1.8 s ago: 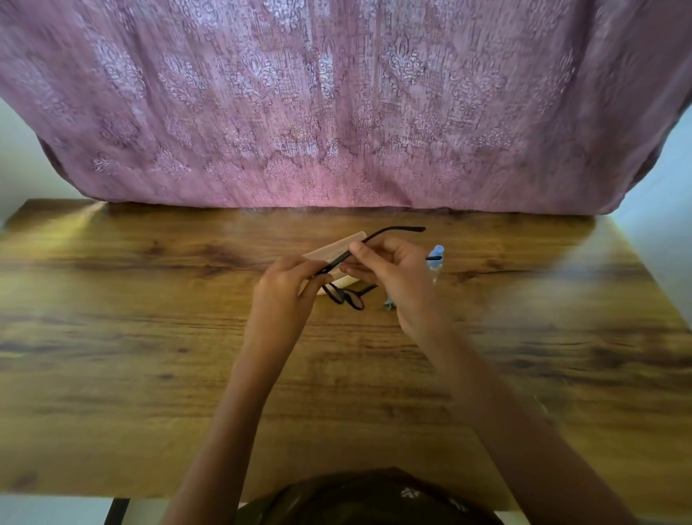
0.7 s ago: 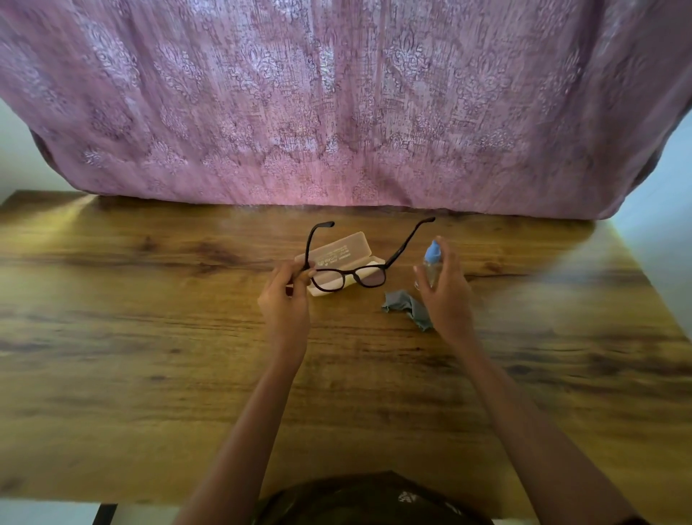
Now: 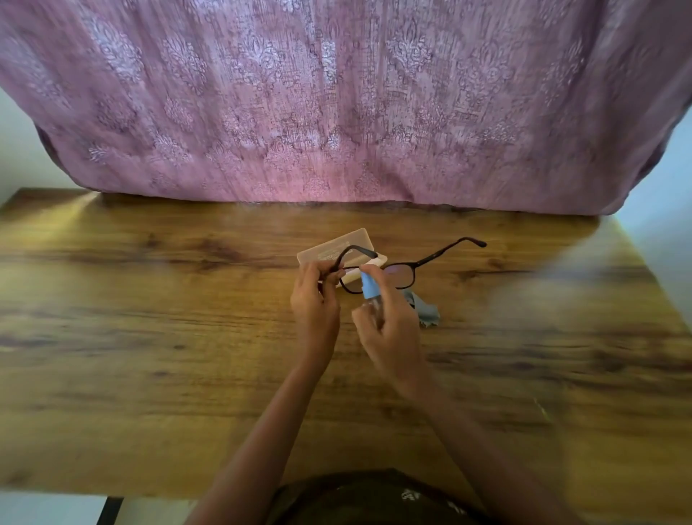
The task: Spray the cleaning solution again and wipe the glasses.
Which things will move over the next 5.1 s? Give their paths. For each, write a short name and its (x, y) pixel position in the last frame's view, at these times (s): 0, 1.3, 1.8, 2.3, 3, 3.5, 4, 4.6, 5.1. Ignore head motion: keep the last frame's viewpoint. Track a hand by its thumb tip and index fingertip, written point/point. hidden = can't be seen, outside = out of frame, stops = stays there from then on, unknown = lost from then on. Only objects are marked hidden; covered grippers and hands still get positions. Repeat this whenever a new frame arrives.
black-framed eyeglasses: (378, 268) (375, 273) (370, 270) (362, 268) (360, 269) (365, 269) (378, 257) (375, 248) (372, 244)
small clear spray bottle with blue top: (373, 297) (417, 291) (421, 289) (447, 273) (443, 277) stops
grey-green cleaning cloth: (424, 310) (424, 310) (424, 310) (424, 310) (424, 310) (404, 309) (385, 286) (375, 276) (380, 288)
left hand: (328, 276)/(336, 268) (328, 278)/(333, 269) (324, 277)/(328, 269) (317, 273)/(320, 270) (317, 273)/(324, 267) (317, 275)/(323, 270) (329, 278)/(334, 266) (336, 268)/(339, 256) (336, 272)/(336, 263)
right hand: (357, 303)/(362, 266) (392, 299)/(408, 258) (395, 297)/(413, 261) (432, 273)/(444, 260) (426, 298)/(454, 280) (401, 308)/(412, 306) (392, 270)/(395, 270) (391, 266)/(397, 262) (374, 279)/(380, 271)

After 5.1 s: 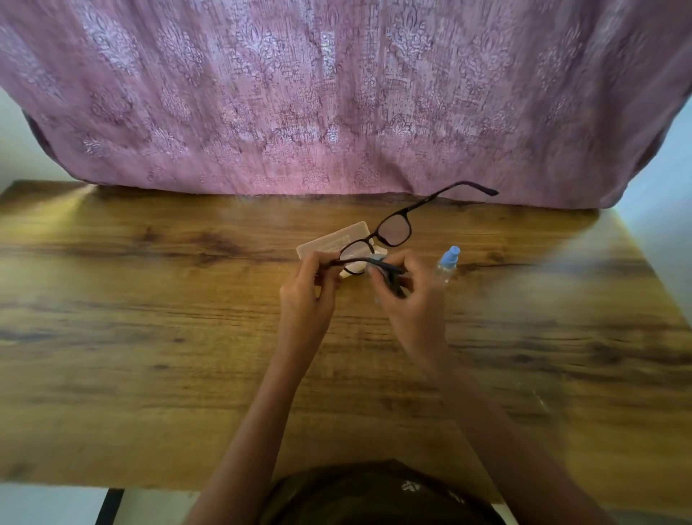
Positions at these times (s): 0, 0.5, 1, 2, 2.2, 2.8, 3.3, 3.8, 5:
grey-green cleaning cloth: (387, 275) (379, 284) (378, 287) (364, 265) (360, 272) (358, 276) (358, 280) (370, 262) (367, 266)
left hand: (336, 265)/(336, 256) (338, 268)/(343, 263) (334, 269)/(341, 262) (324, 271)/(331, 261) (325, 271)/(334, 261) (324, 272)/(333, 261) (325, 272)/(335, 262) (330, 272)/(340, 266) (321, 270)/(331, 264)
right hand: (374, 271)/(380, 264) (364, 275)/(360, 255) (366, 278)/(354, 254) (375, 280)/(365, 251) (372, 285)/(358, 257) (365, 289)/(352, 262) (371, 292)/(354, 265) (376, 279)/(366, 249) (382, 283)/(366, 254)

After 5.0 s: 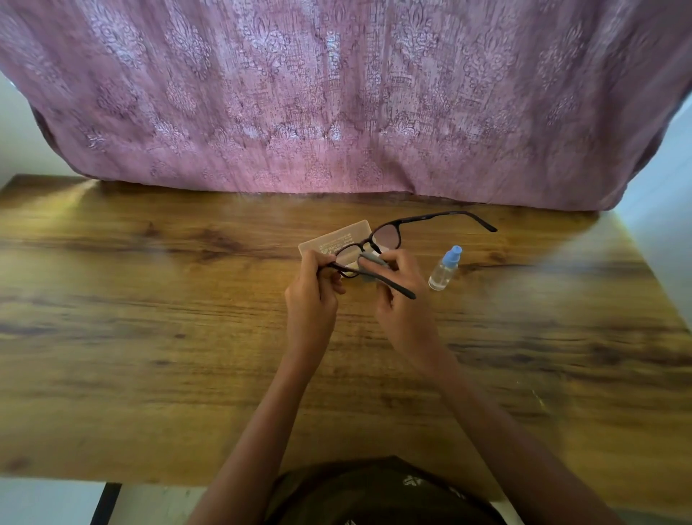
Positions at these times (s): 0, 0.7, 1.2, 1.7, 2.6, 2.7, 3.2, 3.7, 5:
black-framed eyeglasses: (365, 241) (367, 242) (363, 239) (363, 241) (363, 242) (363, 242) (362, 241) (362, 240) (365, 274)
grey-green cleaning cloth: (373, 262) (358, 268) (359, 264) (365, 264) (357, 271) (366, 264) (366, 262) (396, 246) (390, 256)
left hand: (324, 268)/(334, 262) (326, 268)/(334, 263) (315, 266)/(327, 257) (318, 267)/(328, 260) (315, 270)/(326, 258) (315, 269)/(326, 259) (314, 270)/(326, 260) (314, 271)/(324, 260) (362, 268)/(368, 281)
right hand: (384, 281)/(369, 252) (371, 285)/(352, 258) (367, 281)/(351, 251) (374, 283)/(361, 256) (368, 289)/(352, 261) (374, 281)/(361, 255) (372, 282)/(362, 255) (407, 249)/(402, 228) (388, 258)/(392, 239)

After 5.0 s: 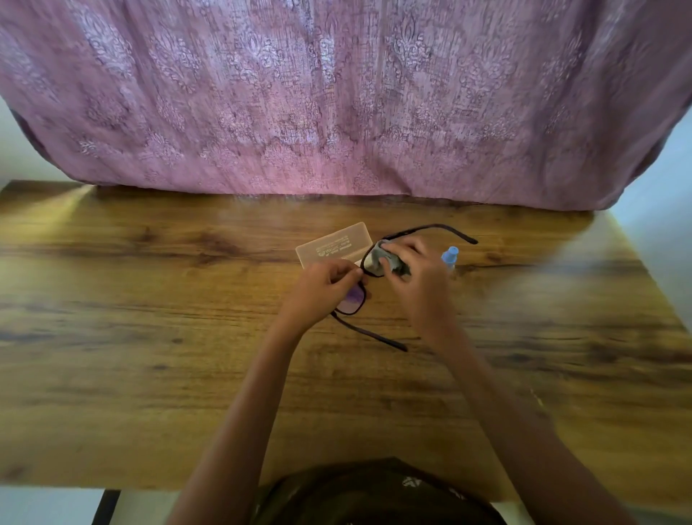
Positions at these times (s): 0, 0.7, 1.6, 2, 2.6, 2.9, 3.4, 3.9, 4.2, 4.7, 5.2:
grey-green cleaning cloth: (387, 258) (391, 253) (379, 270) (382, 269) (384, 262) (378, 272) (383, 267) (384, 267) (376, 275) (377, 274) (385, 262)
right hand: (385, 260)/(389, 241) (388, 263)/(380, 246) (382, 279)/(366, 263) (385, 277)/(373, 260) (385, 273)/(374, 255) (377, 280)/(364, 264) (387, 277)/(376, 261) (386, 276)/(374, 259) (379, 278)/(366, 264) (375, 273)/(367, 262) (389, 271)/(377, 254)

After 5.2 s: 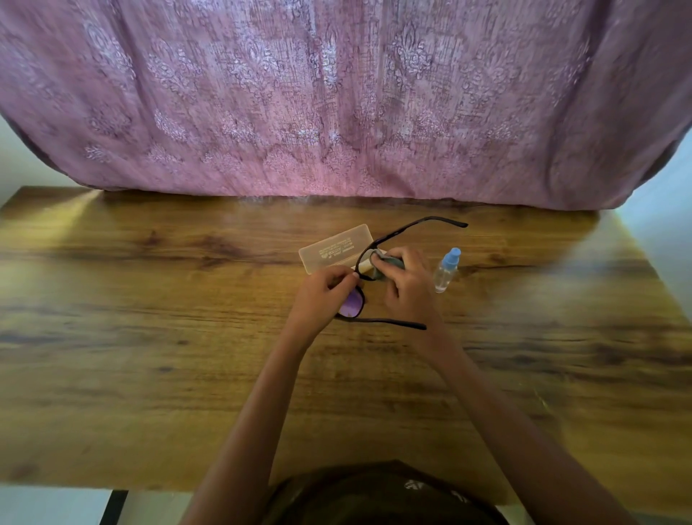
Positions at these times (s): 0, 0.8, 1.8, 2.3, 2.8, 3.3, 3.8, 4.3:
black-framed eyeglasses: (359, 279) (358, 279) (342, 273) (333, 268) (345, 266) (339, 262) stops
grey-green cleaning cloth: (387, 264) (379, 269) (369, 286) (373, 283) (386, 259) (379, 262) (361, 254) (397, 247)
left hand: (355, 273)/(364, 282) (355, 273)/(366, 280) (335, 267)/(345, 276) (324, 256)/(328, 270) (353, 258)/(355, 256) (347, 249)/(347, 250) (347, 256)/(351, 251) (340, 254)/(342, 255)
right hand: (391, 273)/(380, 255) (374, 273)/(365, 262) (368, 286)/(364, 267) (368, 268)/(360, 260) (389, 244)/(377, 244) (389, 245)/(387, 238) (367, 253)/(362, 244) (407, 239)/(398, 235)

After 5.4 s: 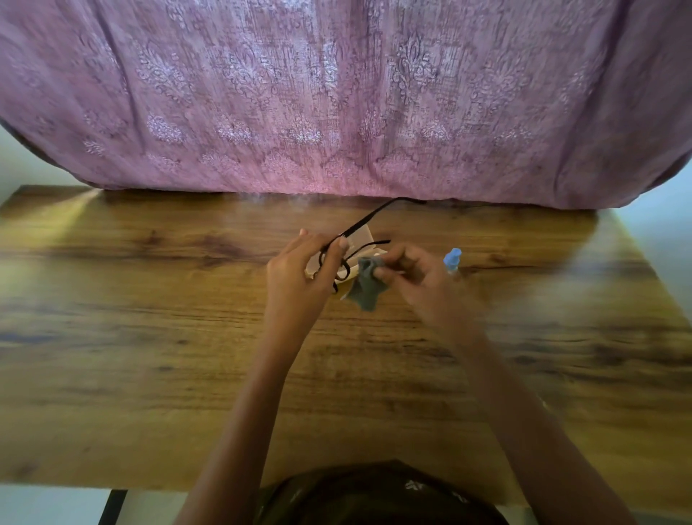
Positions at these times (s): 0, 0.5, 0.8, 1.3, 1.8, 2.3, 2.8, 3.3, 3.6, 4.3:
black-framed eyeglasses: (337, 262) (349, 265) (382, 224) (366, 202) (354, 208) (339, 217) (329, 208) (341, 199) (351, 205) (373, 220)
grey-green cleaning cloth: (368, 284) (376, 257) (415, 219) (403, 235) (361, 271) (362, 289) (364, 322) (386, 333) (397, 319) (387, 314)
left hand: (338, 240)/(342, 241) (351, 235)/(357, 231) (352, 269)/(361, 254) (364, 240)/(370, 235) (367, 231)/(372, 235) (351, 223)/(354, 239) (326, 219)/(336, 223) (331, 225)/(341, 223) (337, 236)/(343, 231) (344, 259)/(348, 250)
right hand: (375, 272)/(378, 263) (377, 247)/(384, 238) (426, 209)/(430, 203) (424, 224)/(417, 220) (374, 245)/(371, 240) (361, 265)/(361, 263) (356, 309)/(362, 303) (375, 326)/(377, 316) (383, 304)/(390, 294) (384, 290)/(384, 286)

